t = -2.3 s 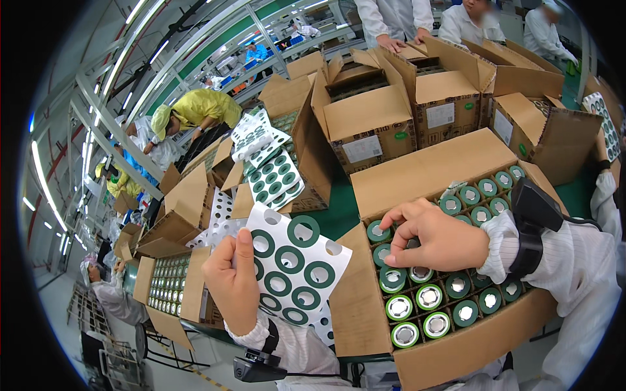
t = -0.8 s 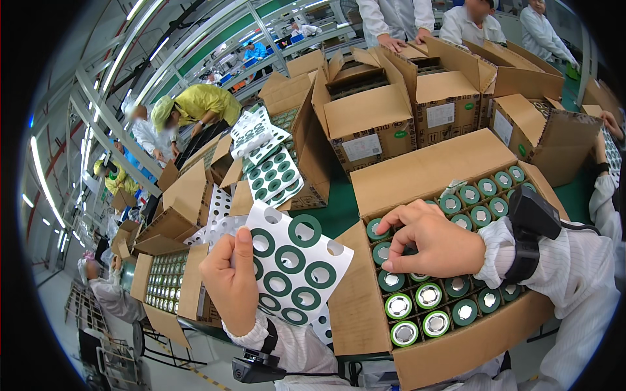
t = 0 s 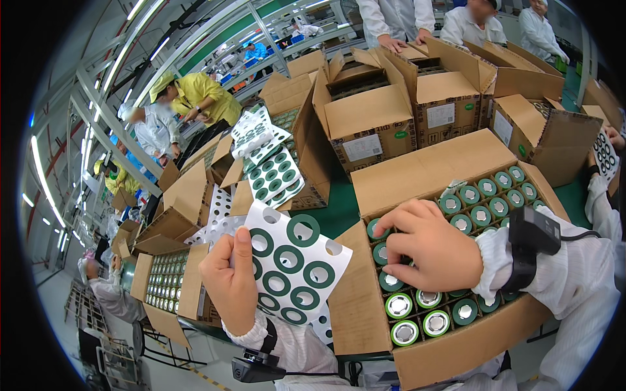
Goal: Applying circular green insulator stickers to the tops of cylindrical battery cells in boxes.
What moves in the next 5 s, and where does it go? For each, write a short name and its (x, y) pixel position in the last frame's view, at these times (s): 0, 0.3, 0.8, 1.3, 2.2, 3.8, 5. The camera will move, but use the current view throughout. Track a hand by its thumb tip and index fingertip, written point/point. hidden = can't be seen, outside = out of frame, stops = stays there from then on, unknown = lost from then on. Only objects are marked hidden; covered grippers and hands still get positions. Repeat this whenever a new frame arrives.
white sticker backing sheet: hidden (285, 268) (285, 268) (286, 268) (293, 267) (334, 263) (290, 270)
green ring sticker: hidden (296, 232) (295, 233) (297, 234) (305, 233) hidden (405, 267)
green ring sticker: hidden (313, 277) (312, 277) (313, 278) (320, 277) (362, 275) (317, 293)
green ring sticker: hidden (282, 261) (281, 261) (283, 263) (290, 261) (340, 258) (288, 272)
green ring sticker: hidden (254, 245) (254, 245) (254, 246) (262, 243) (318, 239) (260, 251)
right hand: (392, 270)/(402, 263) (394, 289)/(398, 278) (388, 251)/(385, 243) (393, 269)/(392, 258) (390, 259)/(394, 240) (403, 243)/(405, 234) (404, 254)/(408, 251)

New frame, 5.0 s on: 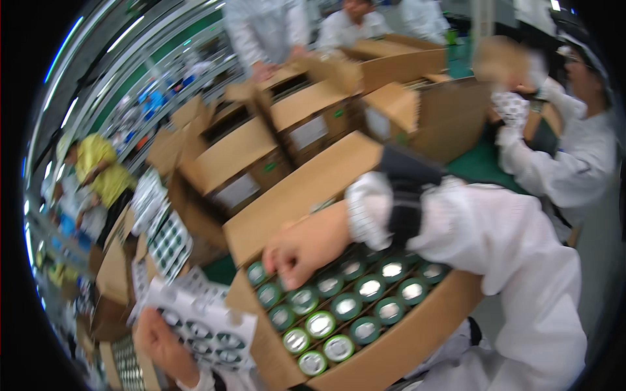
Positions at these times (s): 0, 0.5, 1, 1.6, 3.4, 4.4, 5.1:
right hand: (293, 287)/(301, 281) (302, 291)/(309, 284) (304, 290)/(310, 283) (305, 291)/(311, 284) (308, 290)/(313, 283) (308, 292)/(296, 267) (305, 305)/(288, 273)

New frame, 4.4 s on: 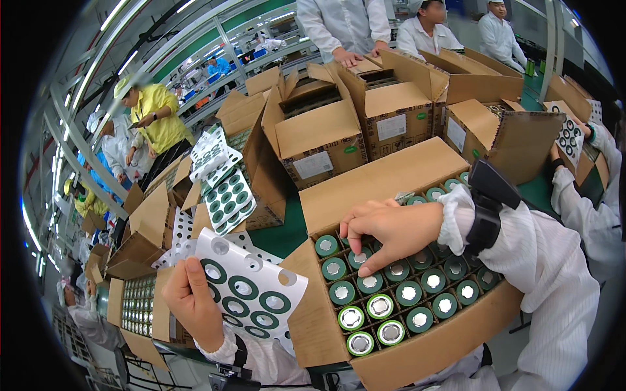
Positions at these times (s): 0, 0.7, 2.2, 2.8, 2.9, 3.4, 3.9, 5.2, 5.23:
white sticker backing sheet: (246, 287) (249, 288) (311, 272) (316, 260) (296, 269) (297, 242) (287, 245) (249, 249) (247, 250)
green ring sticker: (274, 302) (276, 301) hidden hidden hidden hidden hidden (326, 271) (322, 288)
green ring sticker: (243, 287) (245, 287) (331, 253) (340, 223) (337, 224) (318, 225) (298, 227) (263, 214) (263, 215)
green ring sticker: (213, 271) (216, 270) (305, 238) (314, 208) (290, 216) (286, 219) (271, 213) (239, 202) (237, 202)
left hand: (188, 257)/(198, 288) (191, 255)/(198, 287) (274, 255)/(253, 287) (266, 250)/(245, 272) (252, 254)/(243, 270) (249, 246)/(239, 257) (240, 248)/(232, 257) (202, 246)/(202, 276) (199, 246)/(200, 276)
right hand: (371, 275)/(364, 249) (364, 288)/(355, 253) (336, 254)/(333, 230) (339, 229)/(339, 218) (327, 230)/(328, 221) (326, 260)/(324, 250) (319, 245)/(322, 235) (345, 272)/(343, 261) (344, 278)/(341, 266)

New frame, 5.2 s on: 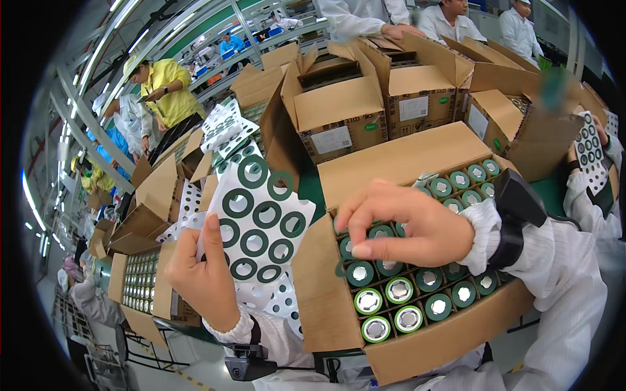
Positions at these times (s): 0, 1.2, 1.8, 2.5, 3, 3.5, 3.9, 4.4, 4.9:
white sticker backing sheet: (260, 223) (262, 229) (263, 228) (264, 230) (264, 231) (294, 231) (307, 259) (303, 256) (288, 240)
green ring sticker: (346, 266) (367, 302) stops
green ring sticker: (280, 186) (283, 187) (284, 187) (286, 189) (286, 191) (312, 181) (336, 221) (341, 230) (386, 255)
green ring sticker: (252, 171) (256, 172) (258, 172) (258, 175) (257, 177) (273, 170) (302, 199) (294, 208) (286, 185)
left hand: (208, 217)/(207, 250) (208, 217)/(207, 254) (210, 217)/(210, 252) (212, 219)/(210, 253) (212, 219)/(210, 254) (243, 228)/(232, 265) (247, 231)/(240, 264) (249, 225)/(239, 256) (237, 224)/(230, 254)
right hand: (366, 257)/(363, 244) (372, 289)/(378, 285) (372, 288)/(378, 282) (366, 291)/(363, 270) (379, 298)/(354, 260) (365, 202)/(351, 198) (351, 211)/(349, 207) (357, 230)/(361, 222) (382, 250)/(389, 242)

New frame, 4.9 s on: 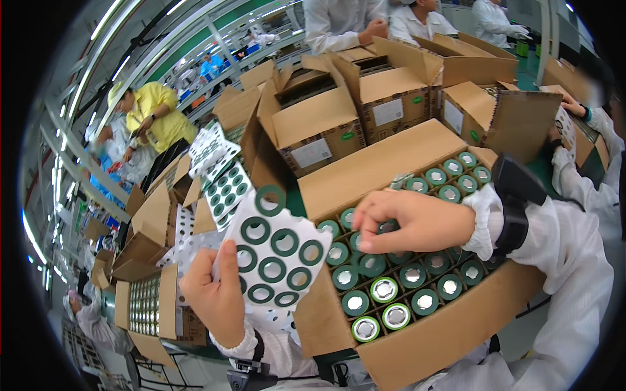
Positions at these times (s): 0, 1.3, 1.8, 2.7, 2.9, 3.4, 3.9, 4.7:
green ring sticker: (370, 256) (385, 287) stops
right hand: (365, 251)/(372, 244) (385, 280)/(391, 275) (385, 279)/(392, 274) unknown

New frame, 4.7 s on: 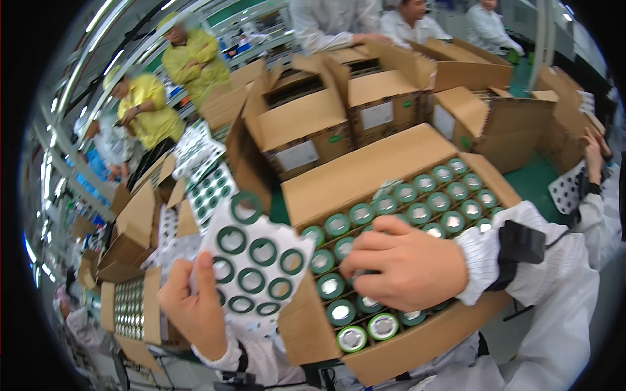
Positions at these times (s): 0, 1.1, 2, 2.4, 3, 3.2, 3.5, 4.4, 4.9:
white sticker backing sheet: (256, 260) (256, 262) (285, 277) (316, 280) (294, 279) (269, 272) stops
green ring sticker: (246, 207) (247, 209) (287, 223) (336, 232) (376, 270) (381, 319) (381, 327) stops
left hand: (200, 255)/(200, 282) (206, 253)/(203, 280) (230, 261)/(224, 288) (272, 261)/(262, 280) (246, 259)/(239, 283) (210, 257)/(212, 282) (198, 260)/(204, 288) unknown
right hand: (376, 292)/(374, 286) (358, 296)/(353, 254) (361, 274)/(345, 246) (358, 224)/(350, 213) (374, 278)/(376, 268) (380, 314)/(381, 304) (382, 323)/(387, 314) stops

